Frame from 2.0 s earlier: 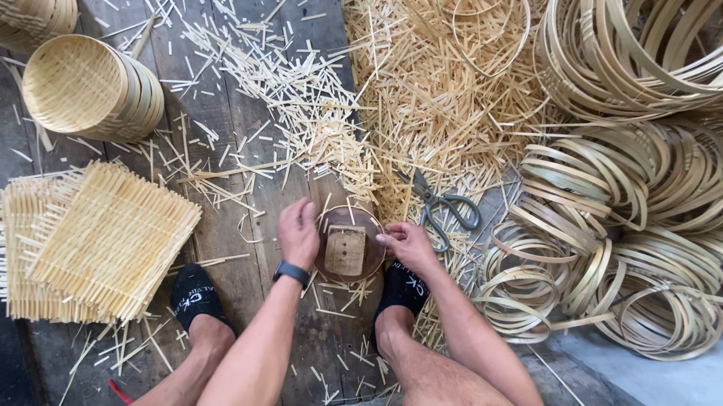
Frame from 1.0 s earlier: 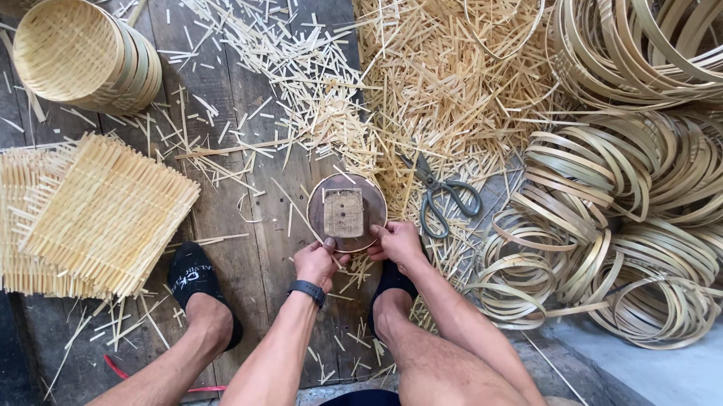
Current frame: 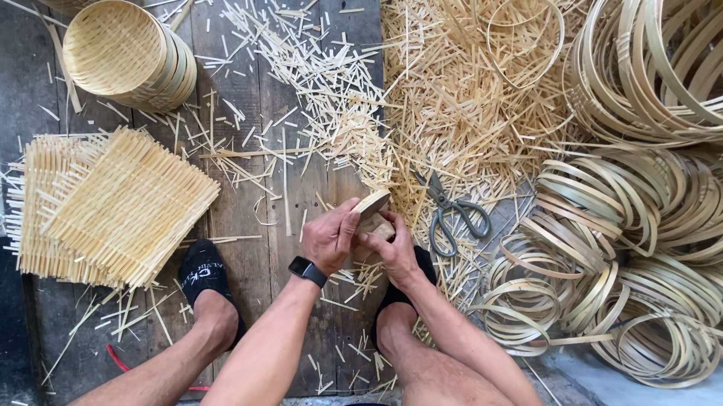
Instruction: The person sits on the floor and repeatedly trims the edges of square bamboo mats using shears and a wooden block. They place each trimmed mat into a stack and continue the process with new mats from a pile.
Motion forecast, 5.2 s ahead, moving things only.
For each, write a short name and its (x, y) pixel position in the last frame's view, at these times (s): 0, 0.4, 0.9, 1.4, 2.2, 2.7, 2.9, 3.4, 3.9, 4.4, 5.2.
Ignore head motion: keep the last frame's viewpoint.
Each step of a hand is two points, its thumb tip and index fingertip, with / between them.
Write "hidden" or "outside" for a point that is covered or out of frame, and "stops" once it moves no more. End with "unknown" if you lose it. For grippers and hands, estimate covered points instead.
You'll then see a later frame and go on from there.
round wooden block with handle: (374, 226) (376, 237) (419, 245) (349, 226) (331, 213) (331, 213) (331, 213) hidden hidden hidden hidden
small round bamboo tray: (366, 208) (338, 214) (256, 63) outside stops
woven bamboo mat: (133, 206) (133, 206) (133, 206) (133, 206) (125, 199) (124, 199) (113, 194) (322, 222) (334, 218) (355, 210) (355, 210)
left hand: (354, 211)/(355, 200) (319, 192)/(322, 190) (251, 139)/(269, 144) (318, 212)/(317, 203) (159, 232)/(150, 214) (117, 251)/(113, 251) (90, 233)/(83, 234) (273, 224)/(257, 201) (299, 222)/(292, 209) (280, 194)/(245, 173) (355, 198)/(356, 187)
right hand: (365, 238)/(379, 213) (389, 247)/(383, 212) (439, 254)/(428, 225) (378, 224)/(366, 223) (388, 225)/(374, 231) (388, 230)/(374, 233) (388, 227)/(375, 231) (397, 208)/(383, 203) (374, 214)/(379, 202) (537, 248)/(554, 239) outside/(715, 348)

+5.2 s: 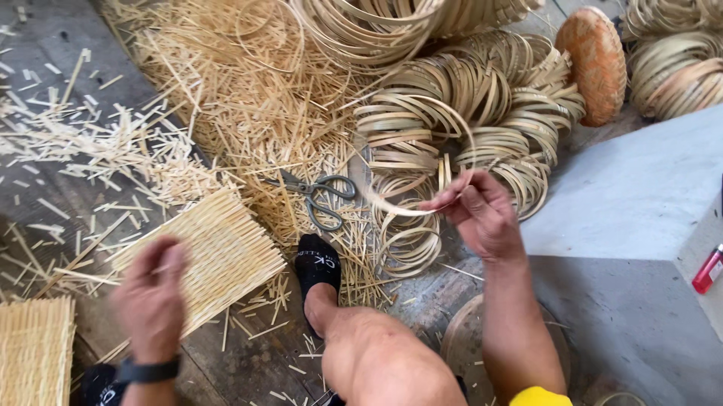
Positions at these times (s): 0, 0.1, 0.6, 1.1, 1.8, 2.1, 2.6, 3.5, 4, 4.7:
woven bamboo mat: (203, 259) (203, 259) (203, 259) (203, 259) (203, 259) (203, 259) (203, 259) (213, 253) stops
thin bamboo hoop: (413, 156) (355, 178) (269, 277) (262, 313) (203, 257) (206, 270) (200, 271) (217, 252) (222, 253) (223, 251)
left hand: (176, 251)/(173, 242) (224, 234)/(240, 222) (210, 250)/(236, 255) (173, 226)/(212, 281) (115, 253)/(144, 256) (132, 251)/(139, 272) (112, 258)/(124, 278) (179, 269)/(169, 265) (183, 269)/(176, 267) (184, 271)/(176, 269)
right hand: (468, 191)/(460, 191) (426, 194)/(416, 196) (244, 263)/(214, 239) (225, 276)/(201, 274) (199, 245)/(217, 235) (202, 198)/(238, 228) (223, 192)/(254, 218) (246, 225)/(249, 218) (252, 225)/(253, 218) (257, 223)/(259, 218)

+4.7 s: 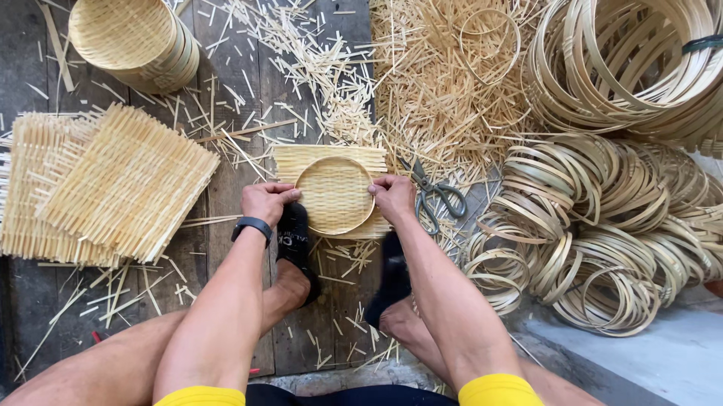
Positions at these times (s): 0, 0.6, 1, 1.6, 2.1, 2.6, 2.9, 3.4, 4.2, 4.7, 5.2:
round wooden block with handle: hidden hidden hidden hidden (342, 175) (347, 199) (346, 189) (352, 195) (349, 197) (342, 193) (342, 198)
woven bamboo mat: (332, 192) (326, 187) (339, 172) (337, 185) (367, 194) (353, 196) (350, 184) (354, 188) (349, 188) (344, 186) (342, 189)
thin bamboo hoop: (334, 195) (329, 197) (336, 189) (336, 193) (355, 193) (345, 198) (341, 191) (348, 195) (344, 195) (339, 194) (337, 196)
metal shears: (430, 193) (430, 193) (430, 193) (430, 193) (430, 193) (419, 198) (427, 217) (416, 206) (400, 197) (397, 196) (392, 195)
left hand: (297, 193)/(290, 187) (324, 161)/(324, 152) (327, 152)/(328, 150) (329, 149)/(322, 163) (342, 203)/(345, 199) (349, 230)/(322, 182) (360, 209)/(337, 157) (364, 223)/(348, 170) (355, 226)/(361, 183) (357, 218)/(332, 167) (346, 222)/(340, 167)
right hand: (373, 188)/(376, 184) (319, 251)/(318, 170) (325, 224)/(318, 178) (341, 147)/(338, 167) (501, 195)/(517, 189) (427, 227)/(440, 204) (421, 236)/(431, 231) (417, 220)/(438, 208) (415, 198)/(423, 198) (411, 197)/(420, 195) (405, 201)/(419, 192)

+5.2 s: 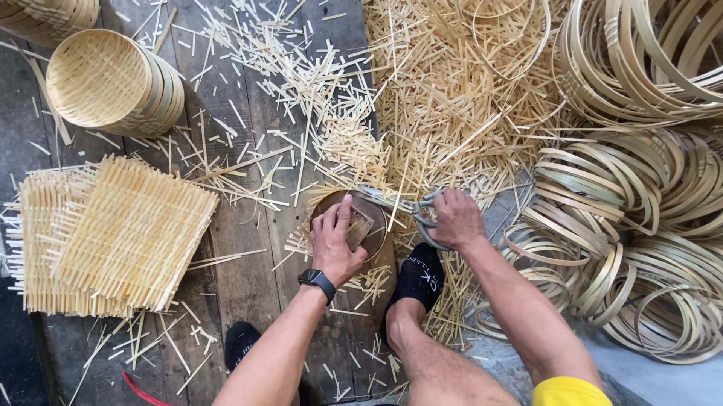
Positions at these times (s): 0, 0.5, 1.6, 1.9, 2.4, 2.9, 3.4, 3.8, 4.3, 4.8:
round wooden block with handle: (351, 226) (343, 225) (350, 228) (352, 227) (348, 232) (354, 235) (356, 238) (352, 245) (359, 244) (357, 240)
thin bamboo hoop: (346, 224) (338, 224) (348, 225) (350, 227) (346, 232) (350, 234) (351, 235) (351, 239) (359, 240) (358, 237)
metal shears: (411, 209) (410, 205) (410, 213) (403, 212) (405, 211) (404, 211) (407, 211) (461, 204) (455, 205) (455, 205)
left hand: (358, 249)/(346, 194) (369, 238)/(346, 200) (365, 253)/(345, 201) (372, 245)/(325, 200) (361, 261)/(352, 200) (349, 263)/(366, 215) (354, 275)/(375, 230) (346, 204)/(337, 202) (360, 205)/(354, 200) (320, 223)/(315, 223)
right hand: (427, 214)/(442, 204) (420, 221)/(438, 203) (424, 214)/(436, 211) (413, 219)/(428, 208) (425, 220)/(434, 208) (426, 215)/(433, 210) (425, 221)/(436, 218) (444, 232)/(487, 210) (389, 228)/(393, 228) (391, 242)/(398, 245)

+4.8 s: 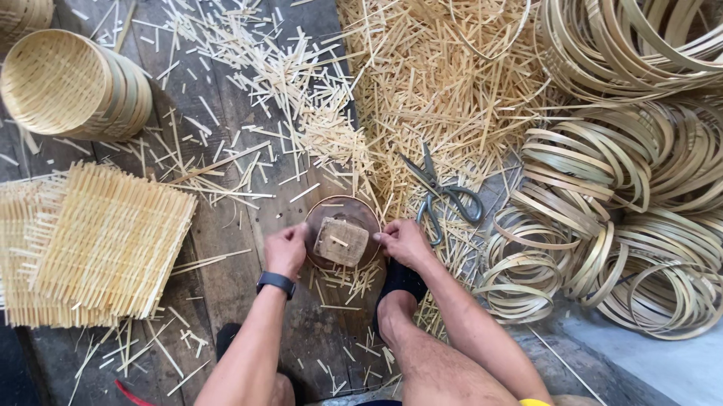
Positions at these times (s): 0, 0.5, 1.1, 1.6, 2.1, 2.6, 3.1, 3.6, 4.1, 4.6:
round wooden block with handle: (341, 237) (340, 230) (335, 217) (355, 231) (397, 237) (403, 233) (351, 243) (323, 239) (317, 239) (315, 231)
woven bamboo mat: hidden hidden hidden (339, 217) (302, 292) (244, 126) hidden hidden hidden hidden
thin bamboo hoop: (342, 233) (342, 234) (332, 219) (341, 213) (302, 292) (244, 126) hidden hidden hidden hidden
woven bamboo mat: (115, 239) (115, 239) (115, 239) (115, 239) (115, 239) (115, 239) (115, 239) (108, 244) (101, 243) (77, 247)
left hand: (302, 222)/(298, 222) (304, 235)/(307, 231) (314, 245)/(317, 241) (330, 227)/(330, 207) (275, 257)/(272, 255) (217, 151)/(221, 154) (330, 231)/(348, 236) (176, 253)/(142, 228) (164, 274)/(125, 252) (115, 258)/(119, 241)
right hand: (376, 236)/(384, 238) (381, 235)/(382, 231) (369, 231)/(373, 224) (346, 257)/(354, 228) (411, 251)/(398, 230) (418, 248)/(405, 226) (375, 244)/(359, 226) (352, 229)/(346, 221) (361, 223)/(352, 219) (377, 209)/(367, 206)

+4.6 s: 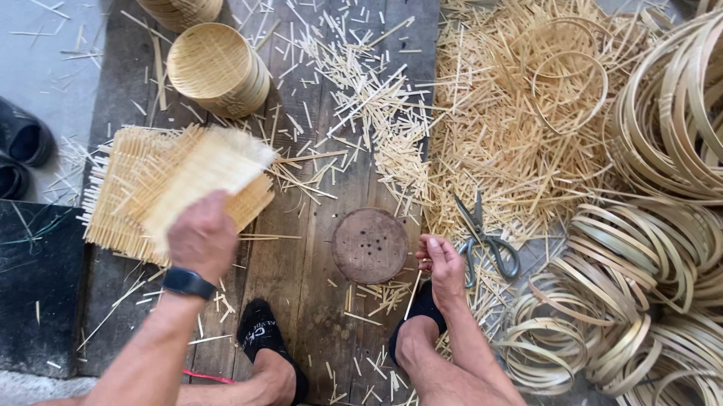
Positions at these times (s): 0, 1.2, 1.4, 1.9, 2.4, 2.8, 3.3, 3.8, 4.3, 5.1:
woven bamboo mat: (209, 186) (407, 238) (440, 254) stops
thin bamboo hoop: hidden hidden hidden (665, 379) (702, 359) (687, 343) (521, 293) (622, 88) stops
thin bamboo hoop: hidden hidden hidden hidden hidden hidden hidden (618, 304) (550, 300) (390, 292)
left hand: (215, 209)/(221, 197) (338, 241)/(330, 224) (319, 221)/(300, 203) (307, 206)/(297, 195) (320, 208)/(314, 197) (322, 206)/(316, 196) (385, 230)/(382, 214) (350, 214)/(346, 203) (394, 212)/(387, 206) (332, 179)/(360, 224)
right hand: (431, 241)/(421, 237) (452, 256)/(462, 246) (614, 316)/(625, 318) (641, 376)/(645, 376) (632, 362)/(637, 352) (611, 350)/(612, 344) (554, 288)/(542, 277) (646, 289)/(663, 289) (609, 250)/(603, 246) (348, 228)/(356, 223)

